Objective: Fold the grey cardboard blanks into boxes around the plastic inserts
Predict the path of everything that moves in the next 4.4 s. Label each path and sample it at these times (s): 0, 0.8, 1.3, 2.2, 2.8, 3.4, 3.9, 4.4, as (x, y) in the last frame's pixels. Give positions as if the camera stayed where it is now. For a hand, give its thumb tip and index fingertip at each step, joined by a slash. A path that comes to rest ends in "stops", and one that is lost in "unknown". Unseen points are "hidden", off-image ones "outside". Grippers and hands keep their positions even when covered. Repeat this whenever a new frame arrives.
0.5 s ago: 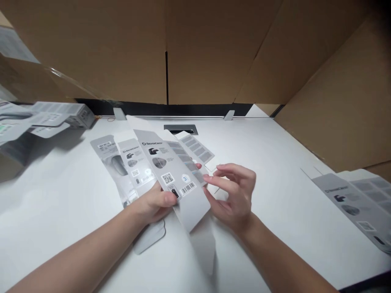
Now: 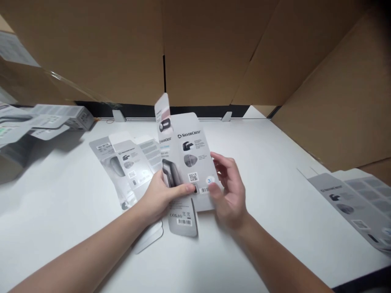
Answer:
grey printed cardboard box blank: (186, 167) (178, 168) (180, 162) (166, 167) (177, 171) (180, 161) (174, 148) (172, 157)
left hand: (193, 184)/(188, 165) (176, 163)/(178, 154) (172, 156)/(171, 147) (158, 157)/(173, 152) (175, 171)/(193, 165) (185, 176)/(194, 160) (174, 161)/(179, 148) (157, 155)/(173, 149)
right hand: (211, 180)/(212, 155) (197, 177)/(193, 165) (205, 175)/(204, 162) (192, 189)/(194, 174) (191, 196)/(201, 205) (200, 186)/(212, 196) (203, 173)/(201, 171) (196, 186)/(204, 169)

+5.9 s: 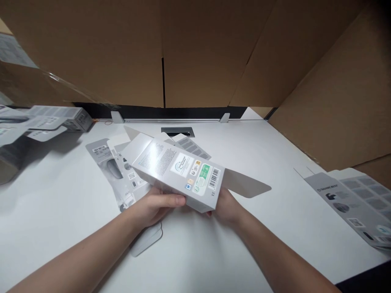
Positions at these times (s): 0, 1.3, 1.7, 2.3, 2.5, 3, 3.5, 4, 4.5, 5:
grey printed cardboard box blank: (177, 171) (207, 191) (204, 165) (136, 175) (136, 174) (142, 178) (142, 179) (161, 186) (161, 187) (147, 184)
right hand: (196, 183)/(199, 202) (231, 214)/(227, 202) (210, 185)/(217, 180) (210, 189)/(221, 199) (210, 188)/(209, 197) (205, 187)/(203, 204) (193, 223)/(203, 173) (186, 233)/(199, 184) (184, 227)/(200, 180) (204, 220)/(215, 183)

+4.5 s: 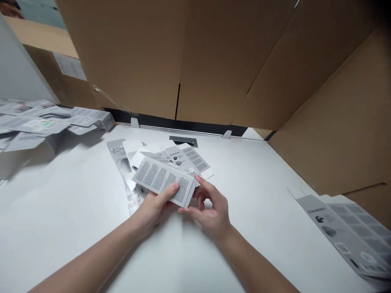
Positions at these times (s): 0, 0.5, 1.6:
grey printed cardboard box blank: (166, 179) (157, 175) (160, 176)
left hand: (177, 183)/(180, 173) (167, 174)/(170, 167) (178, 186)/(174, 172)
right hand: (180, 212)/(196, 177) (195, 206)/(206, 177) (184, 209)/(202, 180)

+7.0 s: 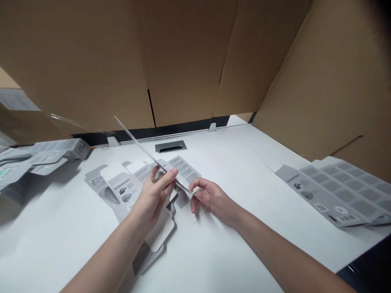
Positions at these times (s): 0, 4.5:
grey printed cardboard box blank: (160, 165) (169, 262)
right hand: (194, 191)/(191, 192) (213, 287)/(203, 240)

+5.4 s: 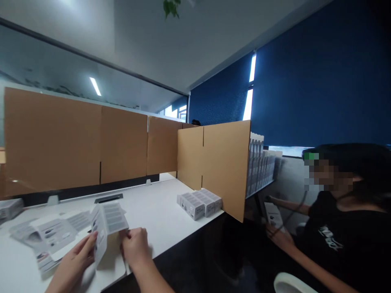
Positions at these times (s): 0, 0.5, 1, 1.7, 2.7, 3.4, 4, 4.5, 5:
grey printed cardboard box blank: (110, 224) (84, 230) (65, 238) (69, 237) (71, 235) (74, 235) (76, 232) (79, 230) (73, 236)
right hand: (119, 231)/(117, 249) (110, 239)/(114, 234) (112, 239)/(114, 252) (115, 235)/(125, 227) (88, 253)/(93, 233) (101, 243)/(99, 239) (123, 235)/(124, 248) (124, 236)/(124, 248) (119, 229)/(121, 246)

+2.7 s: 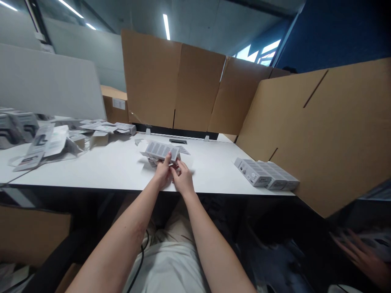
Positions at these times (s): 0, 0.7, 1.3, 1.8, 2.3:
right hand: (171, 167)/(173, 157) (179, 165)/(177, 162) (190, 167)/(190, 175) (190, 168)/(189, 175) (190, 161)/(189, 173)

